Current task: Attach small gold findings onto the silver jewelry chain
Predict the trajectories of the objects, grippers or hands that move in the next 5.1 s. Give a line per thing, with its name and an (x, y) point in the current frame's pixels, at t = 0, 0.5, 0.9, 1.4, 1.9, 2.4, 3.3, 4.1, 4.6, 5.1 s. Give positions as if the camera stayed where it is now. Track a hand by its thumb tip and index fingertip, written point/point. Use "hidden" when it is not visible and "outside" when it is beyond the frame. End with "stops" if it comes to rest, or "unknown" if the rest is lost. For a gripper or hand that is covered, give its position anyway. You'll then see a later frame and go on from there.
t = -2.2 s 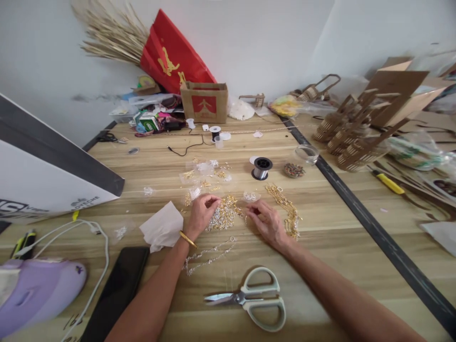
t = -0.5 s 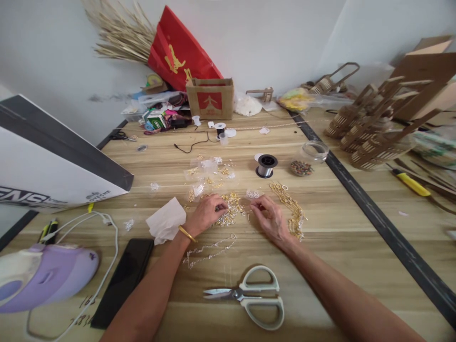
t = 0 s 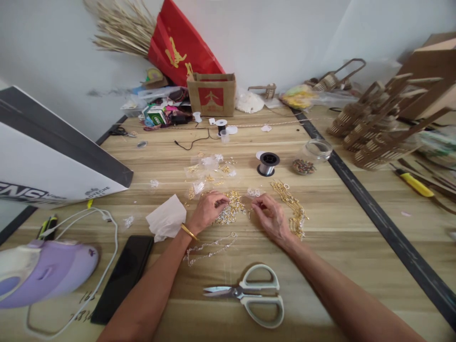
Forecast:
small gold finding: hidden hidden hidden hidden hidden hidden (224, 199) (240, 209) (243, 211) (243, 212)
left hand: (228, 203)/(230, 204) (225, 204)/(227, 202) (224, 207)/(226, 205) (220, 211)/(222, 210) (221, 205)/(221, 208) (225, 207)/(224, 209) (224, 202)/(225, 204) (242, 212)/(238, 211) (243, 215)/(240, 212) (242, 216)/(240, 213)
right hand: (254, 205)/(253, 209) (254, 205)/(252, 209) (253, 205)/(252, 209) (253, 205)/(252, 209) (253, 205)/(252, 209) (253, 206)/(252, 209) (253, 205)/(252, 209) (251, 212)/(248, 213) (247, 218)/(245, 217) (248, 218)/(245, 218)

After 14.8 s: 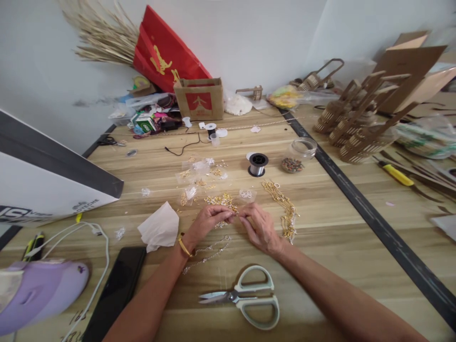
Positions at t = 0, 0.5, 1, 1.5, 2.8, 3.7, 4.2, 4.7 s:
small gold finding: (234, 213) (235, 215) (235, 215) (234, 216) (234, 215) (217, 201) hidden hidden
left hand: (233, 214)/(234, 220) (234, 216)/(234, 224) (233, 217)/(234, 224) (233, 217)/(235, 224) (232, 216)/(235, 222) (217, 202)/(221, 207) (223, 206)/(224, 219) (146, 263)/(151, 268)

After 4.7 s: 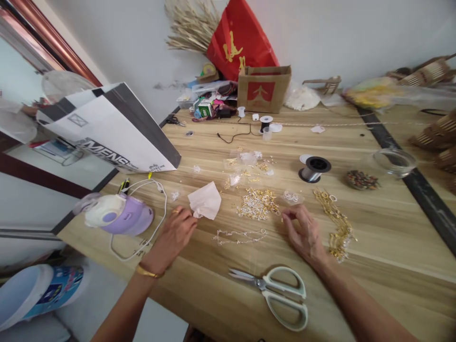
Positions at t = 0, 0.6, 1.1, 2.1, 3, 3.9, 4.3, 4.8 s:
left hand: (196, 223)/(198, 229) (187, 229)/(188, 235) (198, 227)/(198, 233) (266, 218)/(264, 214) (266, 219)/(264, 215) (268, 222)/(268, 219) stops
right hand: (284, 218)/(283, 217) (284, 217)/(283, 216) (284, 217)/(282, 216) (285, 217)/(282, 219) (284, 217)/(281, 219) (275, 226)/(271, 224) stops

